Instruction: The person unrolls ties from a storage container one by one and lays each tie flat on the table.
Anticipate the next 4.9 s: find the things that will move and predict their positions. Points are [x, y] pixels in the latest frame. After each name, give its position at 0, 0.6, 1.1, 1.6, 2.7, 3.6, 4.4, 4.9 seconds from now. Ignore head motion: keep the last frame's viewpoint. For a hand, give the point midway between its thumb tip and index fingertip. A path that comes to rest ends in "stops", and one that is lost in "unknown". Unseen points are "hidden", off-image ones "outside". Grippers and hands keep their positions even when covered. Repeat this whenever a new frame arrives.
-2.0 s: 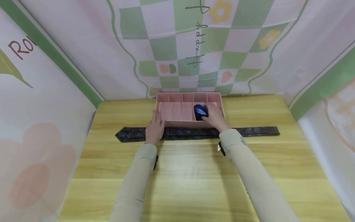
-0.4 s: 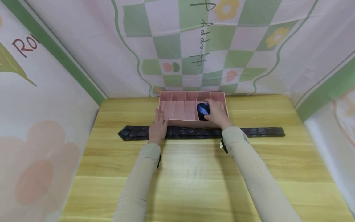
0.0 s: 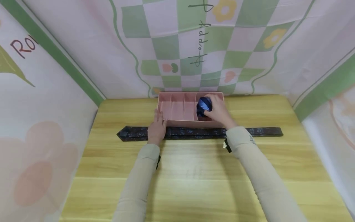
blue striped tie: [204, 107] [201, 110] [194, 126] [189, 144] [187, 159] [188, 159] stops
left hand: [172, 115] [172, 115] [172, 115] [172, 115] [172, 114] [177, 137] [187, 156] [188, 156]
right hand: [213, 104] [209, 107] [200, 123] [195, 141] [192, 159] [193, 158] stops

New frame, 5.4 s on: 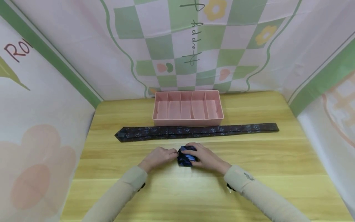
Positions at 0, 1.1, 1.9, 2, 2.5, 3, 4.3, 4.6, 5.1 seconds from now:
left hand: [182, 154] [176, 155] [181, 156] [185, 157] [192, 162] [192, 162] [185, 162] [182, 162] [178, 160]
right hand: [193, 157] [197, 158] [198, 155] [198, 155] [198, 156] [201, 157] [207, 159] [206, 160] [216, 152]

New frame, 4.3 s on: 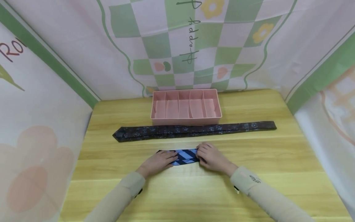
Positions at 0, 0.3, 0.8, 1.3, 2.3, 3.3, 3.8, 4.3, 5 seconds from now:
left hand: [183, 162] [181, 161] [177, 159] [180, 159] [177, 156] [170, 155] [166, 155] [165, 158] [162, 158]
right hand: [206, 158] [204, 159] [214, 151] [217, 147] [225, 149] [229, 150] [232, 149] [233, 150] [241, 149]

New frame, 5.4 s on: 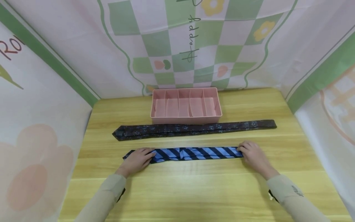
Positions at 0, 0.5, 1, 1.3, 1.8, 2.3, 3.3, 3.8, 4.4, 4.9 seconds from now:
blue striped tie: [189, 154] [189, 154] [191, 154] [191, 153] [193, 153] [195, 152] [197, 152] [198, 152] [200, 152] [201, 152]
right hand: [247, 151] [252, 150] [259, 151] [259, 151] [260, 151] [268, 146] [276, 146] [280, 143] [285, 144] [290, 143]

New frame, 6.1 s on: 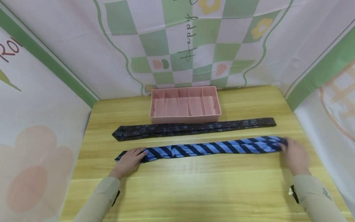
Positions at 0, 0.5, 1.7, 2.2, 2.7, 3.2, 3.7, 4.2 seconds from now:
right hand: [289, 141] [292, 141] [293, 142] [295, 145] [287, 149] [279, 149] [276, 144] [275, 141]

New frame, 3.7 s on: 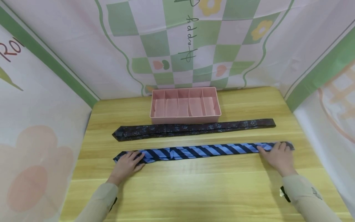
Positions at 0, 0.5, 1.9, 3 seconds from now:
blue striped tie: [204, 151] [202, 148] [199, 141] [199, 140]
left hand: [152, 159] [151, 156] [150, 148] [150, 147]

